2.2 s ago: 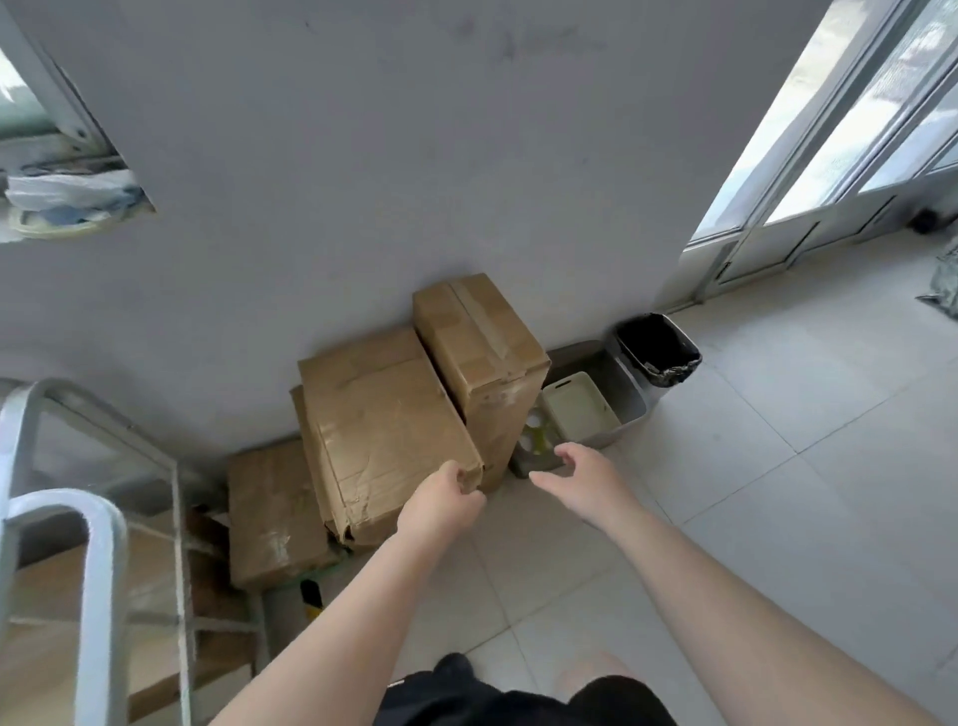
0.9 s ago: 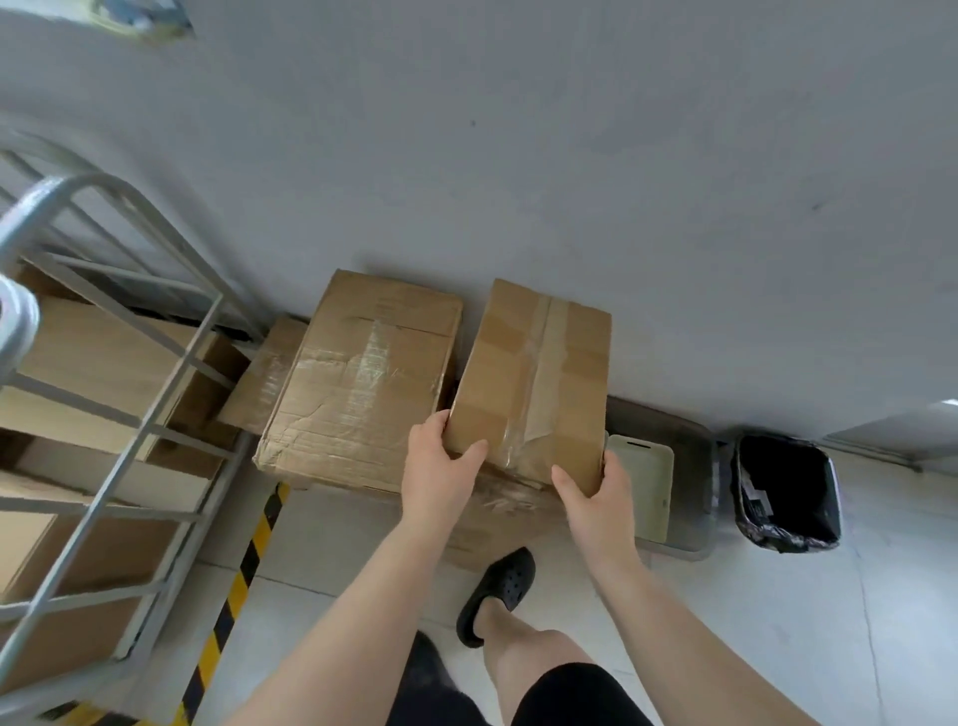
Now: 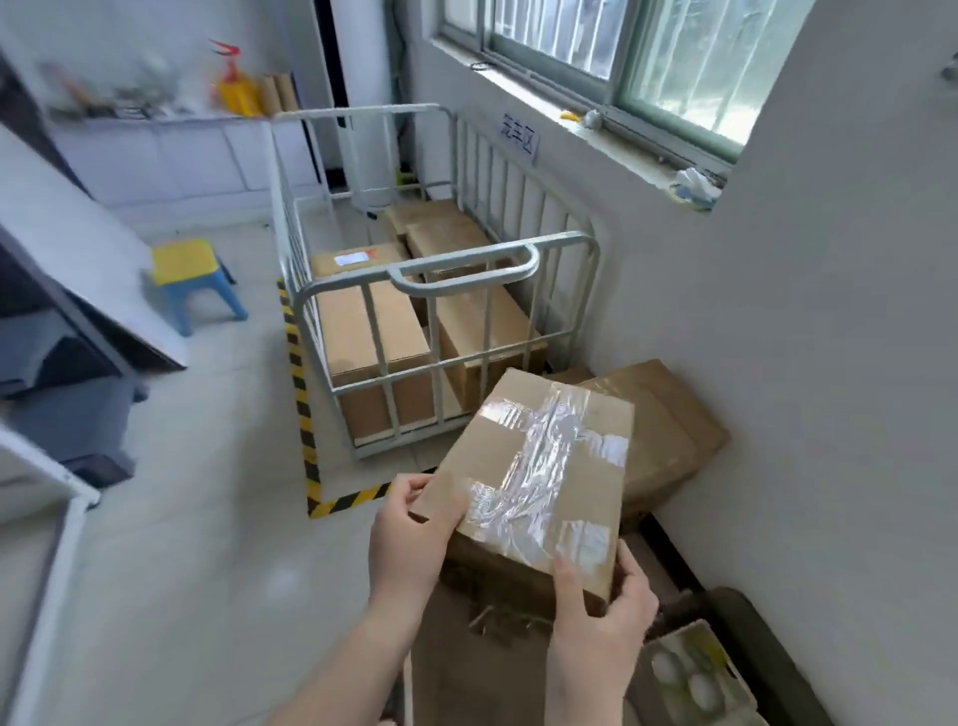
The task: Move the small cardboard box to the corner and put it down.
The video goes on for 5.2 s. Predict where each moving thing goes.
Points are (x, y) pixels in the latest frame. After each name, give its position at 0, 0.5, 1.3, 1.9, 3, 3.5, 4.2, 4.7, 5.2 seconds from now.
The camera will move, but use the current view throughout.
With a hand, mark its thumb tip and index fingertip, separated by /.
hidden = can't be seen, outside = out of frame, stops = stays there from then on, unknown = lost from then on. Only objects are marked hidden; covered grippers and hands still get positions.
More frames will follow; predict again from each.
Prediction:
tall narrow GMETA cardboard box: (531, 501) (278, 416) (128, 253) (138, 158) outside (367, 86) (376, 182) (378, 219) (352, 218)
left hand: (467, 487)/(448, 484) (147, 396)/(122, 395) (12, 176)/outside (18, 72)/(2, 68) outside (235, 19)/(240, 10) (279, 90)/(284, 84) (290, 114)/(299, 108) (305, 126)/(321, 129)
right hand: (554, 549)/(611, 530) (253, 399)/(290, 371) (84, 172)/(114, 159) (56, 66)/(95, 65) outside (249, 31)/(276, 26) (279, 88)/(301, 90) (288, 117)/(312, 117) (302, 123)/(317, 131)

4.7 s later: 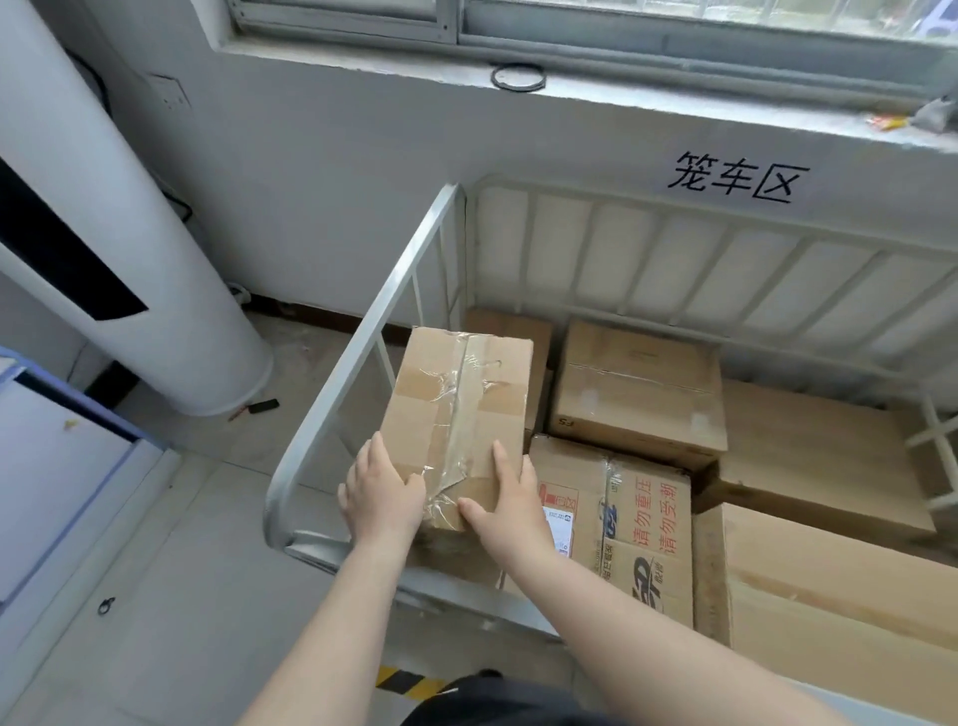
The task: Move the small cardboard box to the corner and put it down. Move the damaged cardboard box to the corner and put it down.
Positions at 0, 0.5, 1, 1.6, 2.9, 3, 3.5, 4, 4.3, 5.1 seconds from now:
tall narrow GMETA cardboard box: (457, 431) (426, 481) stops
left hand: (406, 474)/(371, 430) (767, 518)/(756, 477) outside outside outside outside outside outside outside outside
right hand: (459, 494)/(496, 434) (856, 541)/(865, 512) outside outside outside outside outside outside outside outside

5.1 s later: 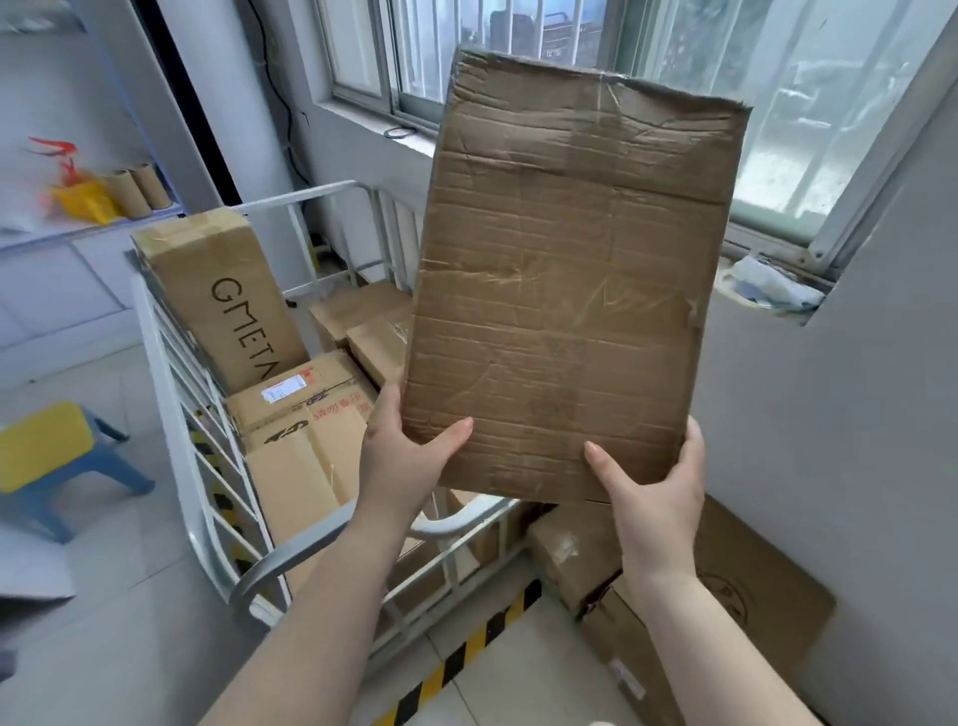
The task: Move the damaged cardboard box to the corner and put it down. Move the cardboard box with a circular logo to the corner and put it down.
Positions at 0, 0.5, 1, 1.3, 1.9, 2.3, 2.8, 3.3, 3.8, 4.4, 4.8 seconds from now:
creased damaged cardboard box: (569, 284) (462, 237) (469, 335) (477, 383) (479, 408) stops
cardboard box with circular logo: (726, 599) (726, 599) (726, 599) (726, 599) (726, 599) (726, 599) (726, 599) (721, 600) (734, 604) (751, 375) (612, 282)
left hand: (470, 417)/(433, 365) (430, 307)/(410, 294) (444, 342)/(437, 336) (462, 387)/(435, 386) (465, 381)/(468, 376) (619, 537)/(617, 521) (653, 598)/(628, 570) (664, 584)/(628, 549) (678, 567)/(639, 542) (627, 385)/(599, 376) (513, 272)/(478, 260)
right hand: (587, 441)/(669, 400) (514, 295)/(556, 263) (509, 306)/(536, 294) (512, 339)/(535, 328) (545, 375)/(555, 364) (657, 578)/(682, 587) (762, 675)/(807, 704) (737, 647)/(804, 685) (754, 649)/(819, 683) (814, 434)/(910, 412) (677, 330)/(736, 311)

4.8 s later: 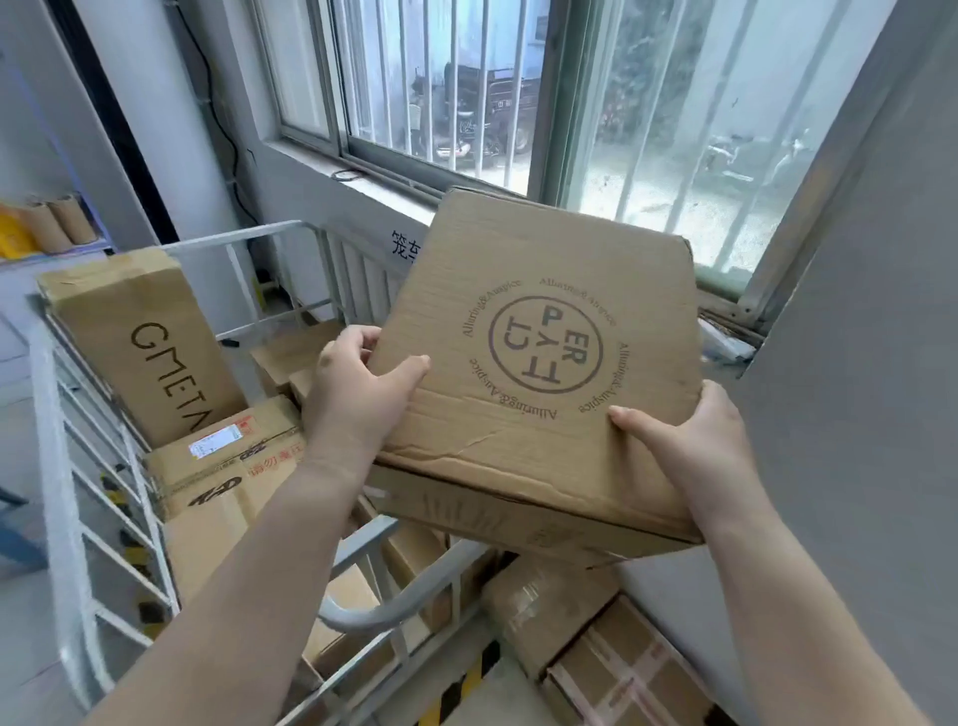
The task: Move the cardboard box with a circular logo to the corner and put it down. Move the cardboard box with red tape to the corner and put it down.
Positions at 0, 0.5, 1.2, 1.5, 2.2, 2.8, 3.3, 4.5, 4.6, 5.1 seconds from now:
cardboard box with circular logo: (542, 359) (288, 324) (242, 531) stops
cardboard box with red tape: (629, 674) (629, 674) (629, 674) (629, 674) (629, 674) (629, 674) (634, 686) (660, 383) (617, 333) (439, 304)
left hand: (435, 350)/(400, 333) (150, 360)/(111, 351) (203, 637)/(143, 633) (193, 606)/(152, 601) (515, 609)/(524, 607) (611, 674)/(608, 666) (590, 666)/(571, 644) (560, 412)/(535, 405) (509, 377)/(488, 366) (340, 339)/(320, 337)
right hand: (612, 406)/(670, 383) (347, 346)/(398, 317) (298, 532)/(305, 478) (287, 541)/(305, 517) (560, 654)/(574, 639) outside (644, 725)/outside (793, 421)/(799, 402) (737, 372)/(741, 354) (497, 313)/(509, 304)

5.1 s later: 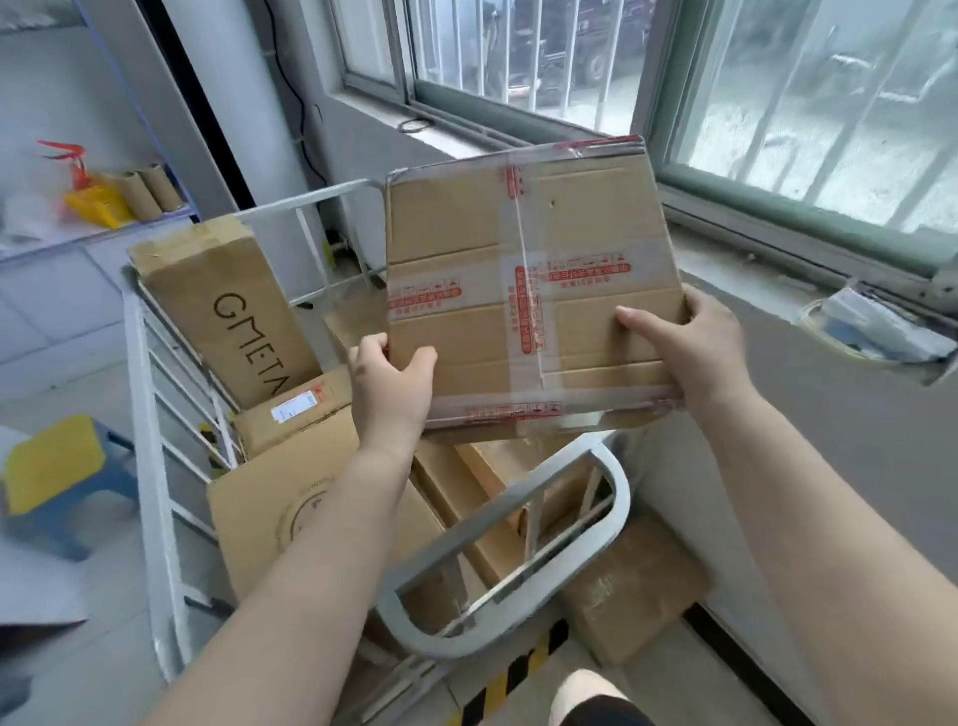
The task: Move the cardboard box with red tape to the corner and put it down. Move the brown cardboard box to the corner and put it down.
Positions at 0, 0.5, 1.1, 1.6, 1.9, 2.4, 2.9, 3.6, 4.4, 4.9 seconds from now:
cardboard box with red tape: (531, 287) (518, 385) (506, 409) (448, 404) stops
brown cardboard box with clear tape: (636, 587) (636, 587) (636, 587) (636, 587) (636, 587) (635, 584) (706, 625) (843, 536) (568, 311) (564, 316)
left hand: (422, 341)/(398, 335) (501, 388)/(468, 382) (534, 422)/(523, 414) (727, 605)/(717, 589) (662, 648)/(647, 617) (600, 581)/(574, 556) (666, 616)/(634, 592) (727, 577)/(673, 520) (547, 355)/(504, 350) (555, 387)/(531, 378)
right hand: (617, 310)/(632, 296) (561, 349)/(583, 336) (567, 376)/(580, 362) (706, 612)/(722, 612) (686, 670)/(709, 689) (636, 624)/(661, 651) (696, 669)/(721, 694) (858, 660)/(911, 637) (615, 309)/(633, 309) (627, 343)/(671, 323)

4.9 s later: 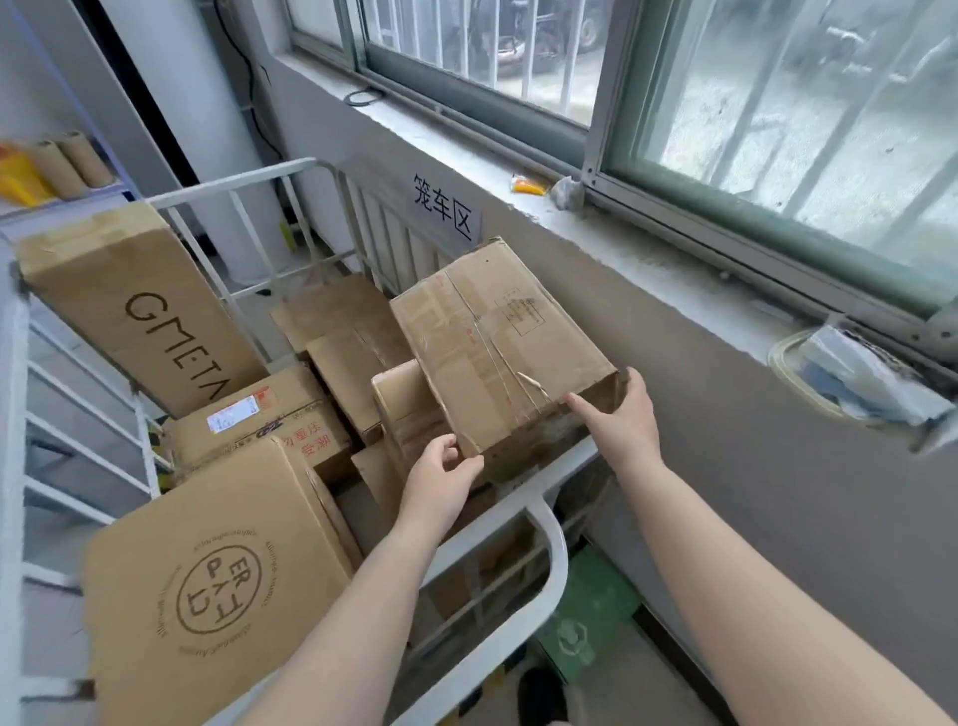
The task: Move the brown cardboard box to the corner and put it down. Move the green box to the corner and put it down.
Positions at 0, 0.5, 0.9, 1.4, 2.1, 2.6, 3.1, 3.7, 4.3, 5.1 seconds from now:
brown cardboard box with clear tape: (501, 352) (498, 356) (498, 356) (498, 356) (498, 356) (498, 356) (498, 356) (498, 356) (498, 356) (443, 371)
green printed box: (587, 611) (587, 611) (587, 611) (580, 618) outside (653, 507) (77, 514) (79, 614) (70, 623) (70, 623)
left hand: (480, 450)/(457, 430) outside (555, 682)/(542, 664) (554, 632)/(535, 616) outside/(682, 718) (549, 700)/(485, 662) outside outside (368, 479)/(346, 456) (399, 435)/(375, 439)
right hand: (570, 393)/(627, 365) outside (586, 699)/(610, 709) (564, 644)/(580, 646) outside outside/(773, 635) outside/(179, 568) (126, 724)/(146, 613) (478, 395)/(515, 345) (500, 355)/(509, 352)

